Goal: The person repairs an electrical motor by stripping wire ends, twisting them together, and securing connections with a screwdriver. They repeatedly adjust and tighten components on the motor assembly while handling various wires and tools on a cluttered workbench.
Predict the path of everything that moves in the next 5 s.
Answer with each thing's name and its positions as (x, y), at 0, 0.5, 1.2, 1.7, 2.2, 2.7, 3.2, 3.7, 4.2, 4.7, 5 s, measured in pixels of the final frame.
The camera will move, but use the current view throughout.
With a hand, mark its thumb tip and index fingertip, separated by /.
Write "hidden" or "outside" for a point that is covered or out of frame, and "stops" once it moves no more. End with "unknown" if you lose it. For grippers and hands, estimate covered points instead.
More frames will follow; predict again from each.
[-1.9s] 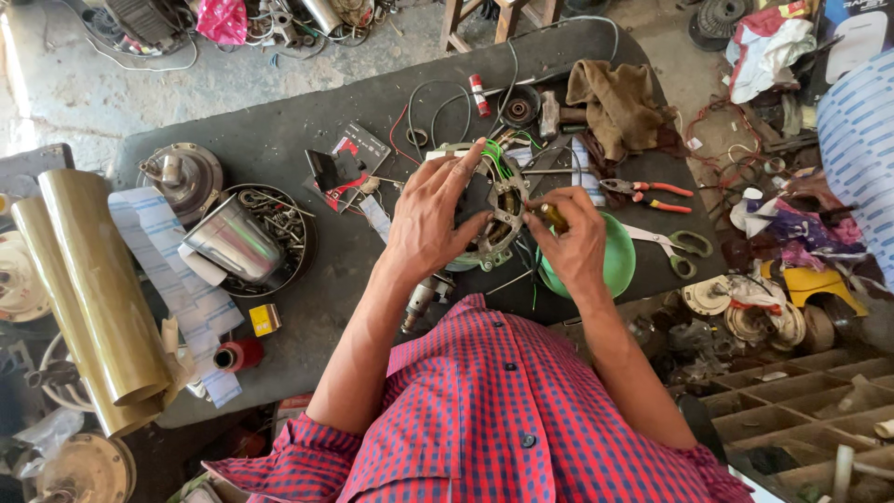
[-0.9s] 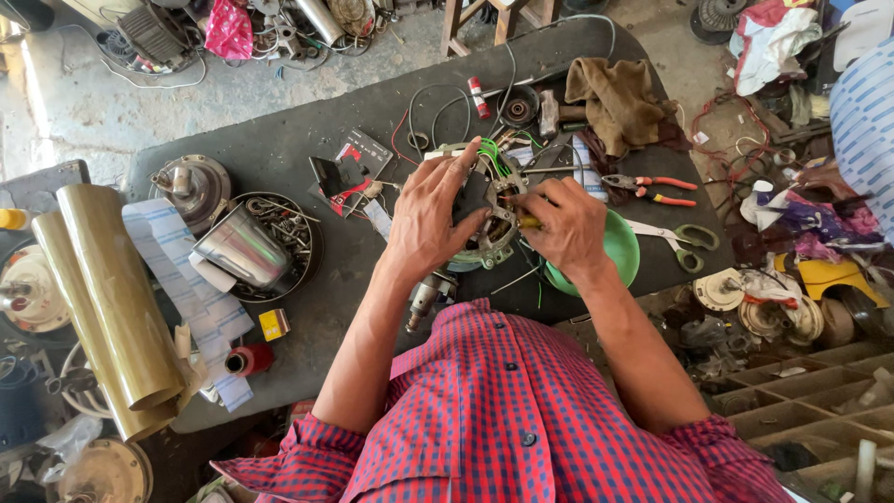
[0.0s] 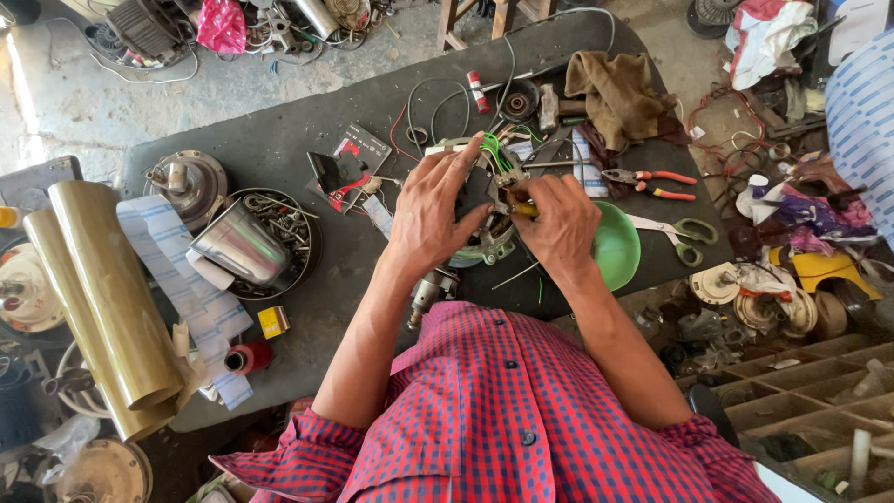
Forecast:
yellow-handled screwdriver: (521, 208) (529, 196) (542, 206) (560, 213) (568, 204) (564, 163) (544, 165) (538, 167) stops
left hand: (487, 212)/(476, 131) (494, 212)/(486, 131) (527, 266)/(540, 220) (530, 254)/(531, 226) (530, 246)/(522, 225) (528, 246)/(520, 233) stops
right hand: (515, 212)/(521, 191) (515, 202)/(523, 181) (530, 204)/(533, 169) (550, 204)/(548, 183) (554, 193)/(552, 177) (539, 168)/(573, 125) (524, 177)/(542, 132) (523, 179)/(531, 137) (521, 178)/(532, 133) (518, 179)/(524, 134) (517, 179)/(523, 133)

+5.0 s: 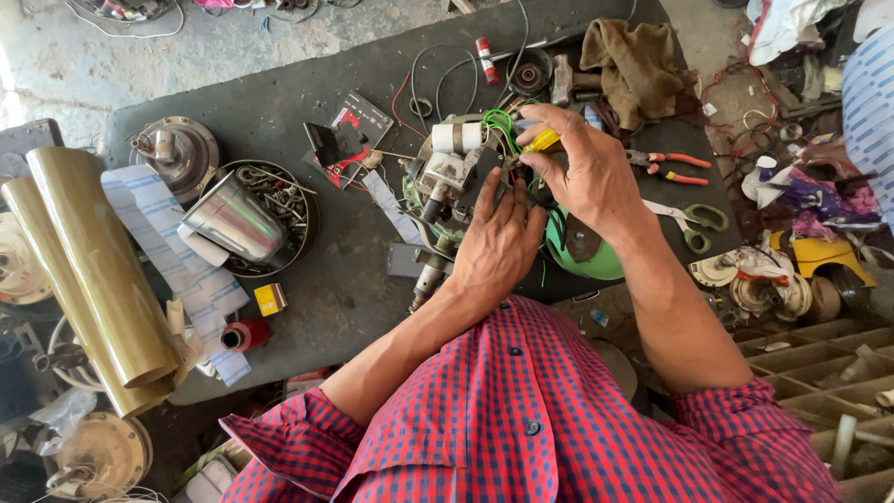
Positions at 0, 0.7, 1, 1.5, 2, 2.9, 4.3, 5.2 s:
right hand: (523, 157)/(532, 107) (519, 154)/(523, 114) (518, 151)/(516, 103) (526, 159)/(527, 111) (511, 154)/(522, 102) (511, 150)/(521, 108) (516, 153)/(514, 100) (530, 151)/(527, 133)

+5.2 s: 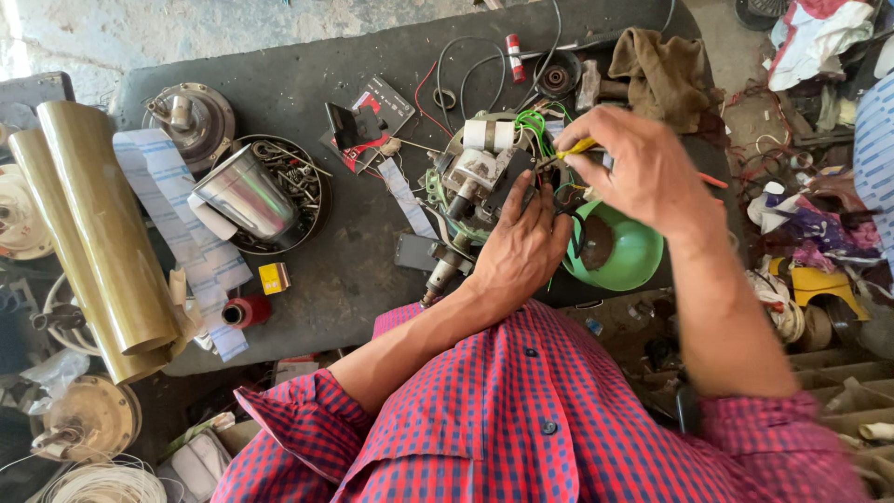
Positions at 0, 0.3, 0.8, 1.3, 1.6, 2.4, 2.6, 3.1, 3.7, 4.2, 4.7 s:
yellow-handled screwdriver: (574, 148) hidden hidden hidden hidden hidden hidden (590, 157) (678, 252) hidden hidden
electric motor assembly with green wires: (499, 179) (498, 180) (498, 179) (497, 181) (495, 182) (498, 182) (500, 182) (501, 186) (474, 185) (458, 188) (475, 220)
green plastic bowl: (613, 245) (613, 245) (613, 245) (613, 245) (613, 245) (613, 245) (613, 245) (613, 245) (613, 245) (622, 244) (697, 234)
left hand: (554, 235)/(547, 224) (554, 234)/(547, 223) (554, 233)/(546, 221) (553, 234)/(547, 222) (552, 234)/(545, 221) (555, 234)/(545, 220) (556, 233)/(546, 218) (554, 235)/(548, 224) (530, 244)/(532, 229) (529, 239)/(526, 222) (581, 294)/(569, 279)
right hand: (562, 156)/(562, 138) (567, 153)/(571, 149) (562, 150)/(562, 142) (557, 156)/(574, 160) (545, 165)/(556, 161) (539, 157)/(558, 156) (540, 155)/(556, 153) (585, 167)/(590, 149) (670, 251)/(676, 241) (628, 231)/(622, 217) (677, 193)/(664, 183)

